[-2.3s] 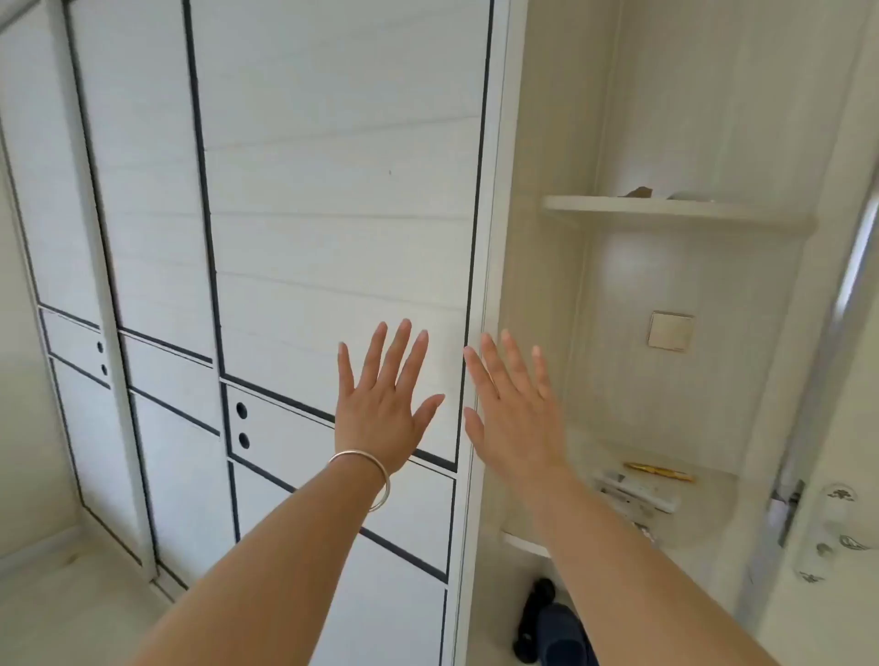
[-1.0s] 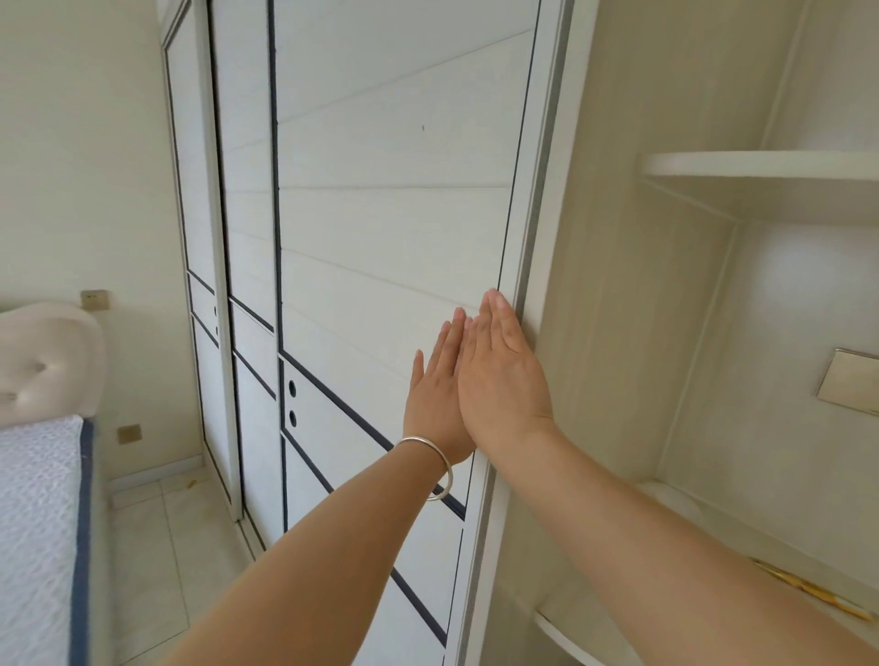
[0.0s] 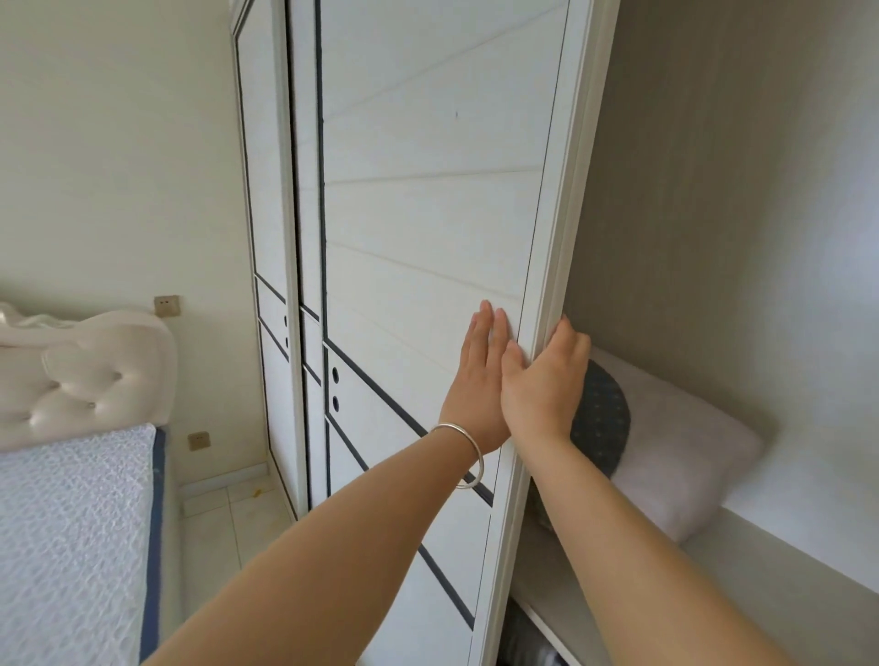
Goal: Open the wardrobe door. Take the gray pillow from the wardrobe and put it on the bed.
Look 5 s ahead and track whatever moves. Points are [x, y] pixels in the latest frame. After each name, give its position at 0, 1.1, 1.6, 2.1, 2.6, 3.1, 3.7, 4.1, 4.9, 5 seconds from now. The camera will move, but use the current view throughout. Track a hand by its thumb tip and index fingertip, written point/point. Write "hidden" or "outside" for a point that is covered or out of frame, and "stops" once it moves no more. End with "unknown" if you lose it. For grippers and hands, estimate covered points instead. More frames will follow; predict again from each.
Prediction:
white sliding wardrobe door: [419, 295] [349, 279] [340, 273] [333, 272] stops
gray pillow with blue quilted panel: [632, 433] [632, 433] [632, 433] [632, 433] [632, 433] [559, 371] [557, 357] [545, 332] [437, 257] [353, 234]
left hand: [530, 364]/[497, 304] [407, 307]/[378, 265] [387, 301]/[367, 263] [388, 309]/[395, 267] [503, 384]/[498, 363] [517, 379]/[495, 365] [474, 362]/[474, 389] [466, 331]/[442, 356] [389, 247]/[375, 245] [329, 233]/[322, 233]
right hand: [517, 334]/[561, 312] [381, 283]/[418, 259] [371, 283]/[401, 264] [384, 288]/[382, 303] [515, 362]/[526, 348] [553, 356]/[579, 345] [570, 342]/[596, 365] [602, 323]/[635, 354] [644, 269]/[675, 306] [589, 233]/[628, 268]

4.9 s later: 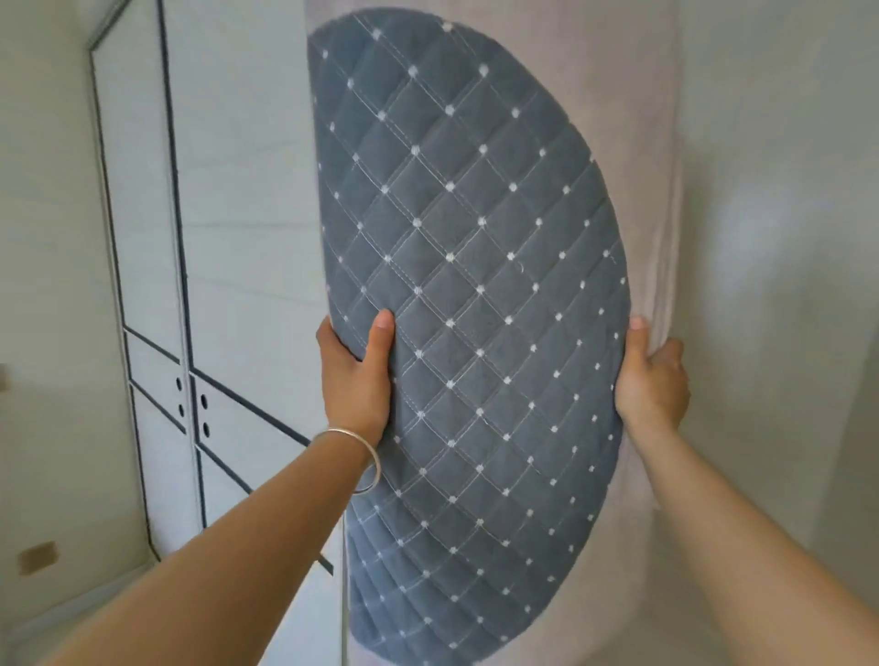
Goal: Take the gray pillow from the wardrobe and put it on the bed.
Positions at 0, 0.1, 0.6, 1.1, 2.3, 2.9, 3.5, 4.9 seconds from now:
gray pillow with blue quilted panel: [494, 330] [436, 315] outside outside outside outside outside outside
left hand: [380, 309]/[347, 304] [301, 295]/[278, 292] outside outside outside outside outside outside
right hand: [640, 316]/[654, 346] [595, 284]/[616, 315] [177, 254]/[262, 278] outside/[74, 463] outside outside outside outside

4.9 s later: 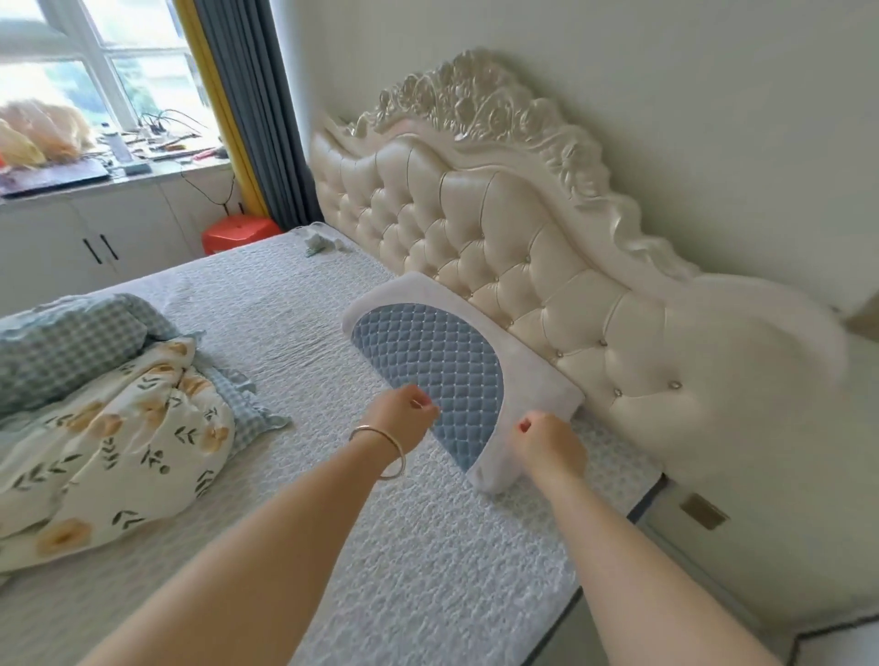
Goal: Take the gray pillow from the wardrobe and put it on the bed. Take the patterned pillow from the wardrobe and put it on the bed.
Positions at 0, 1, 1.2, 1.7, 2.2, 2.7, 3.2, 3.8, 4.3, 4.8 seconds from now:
left hand: [434, 403]/[431, 407] outside unknown

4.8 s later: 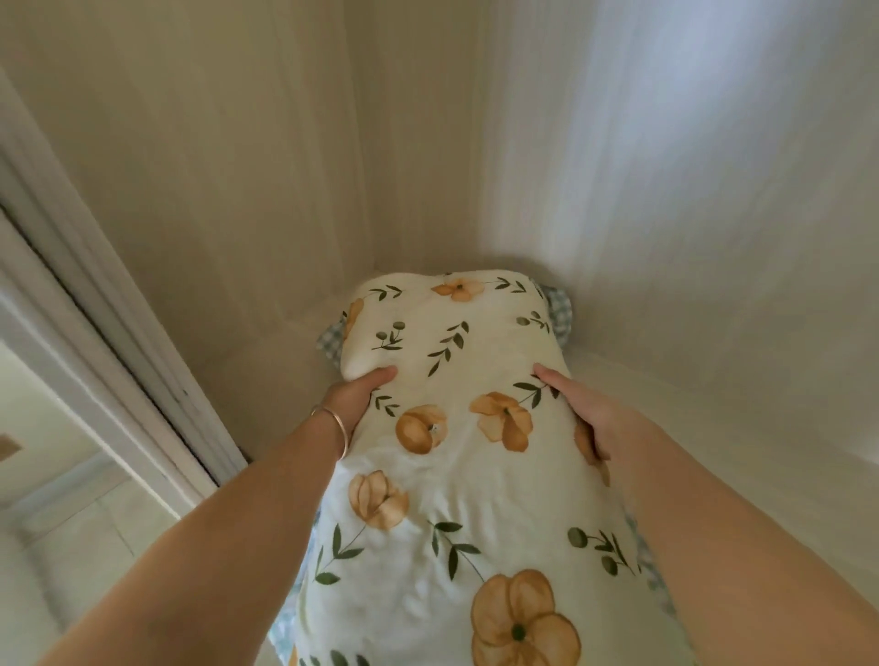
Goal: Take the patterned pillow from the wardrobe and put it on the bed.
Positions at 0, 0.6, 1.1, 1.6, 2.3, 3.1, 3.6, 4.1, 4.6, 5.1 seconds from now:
floral pillow with checked ruffle: [467, 460] [500, 438] outside hidden outside outside outside outside outside outside
left hand: [406, 371]/[394, 382] [373, 375]/[342, 344] unknown
right hand: [525, 371]/[529, 403] [684, 335]/[650, 334] [618, 444]/[549, 324] outside outside outside outside outside outside outside

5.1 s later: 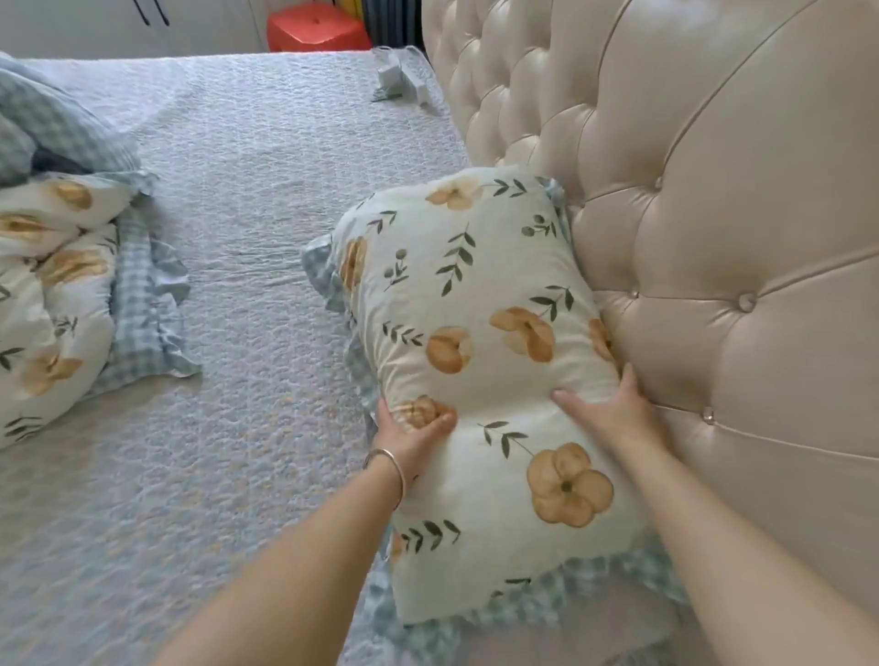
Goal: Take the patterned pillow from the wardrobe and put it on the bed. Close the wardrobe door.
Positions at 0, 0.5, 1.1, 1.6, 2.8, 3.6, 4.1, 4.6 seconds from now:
floral pillow with checked ruffle: [481, 378] [478, 352] [489, 358] [446, 351] [446, 351] hidden hidden hidden
left hand: [452, 416]/[391, 390] [446, 381]/[407, 364] [443, 433]/[397, 394] [413, 565]/[386, 484] unknown
right hand: [555, 391]/[624, 369] [551, 363]/[603, 351] [553, 436]/[577, 394] [573, 570]/[588, 507] unknown

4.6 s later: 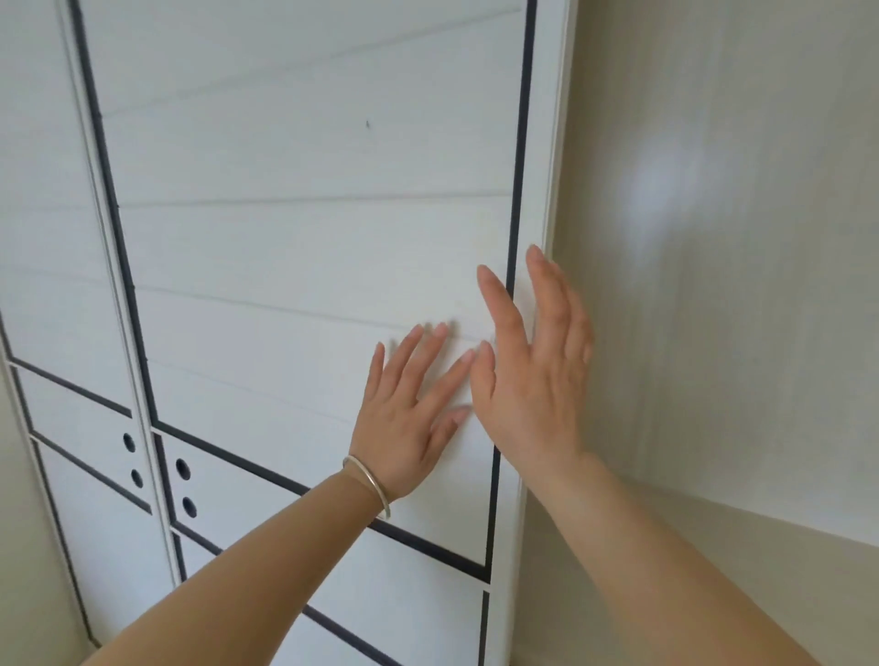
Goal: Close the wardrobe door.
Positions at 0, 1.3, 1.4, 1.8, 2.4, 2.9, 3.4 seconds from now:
white sliding wardrobe door: [323, 323] [482, 333] [518, 337] [678, 354] outside outside outside
left hand: [460, 396]/[467, 340] [831, 462]/[853, 361] outside outside outside outside unknown
right hand: [502, 327]/[494, 263] outside outside outside unknown

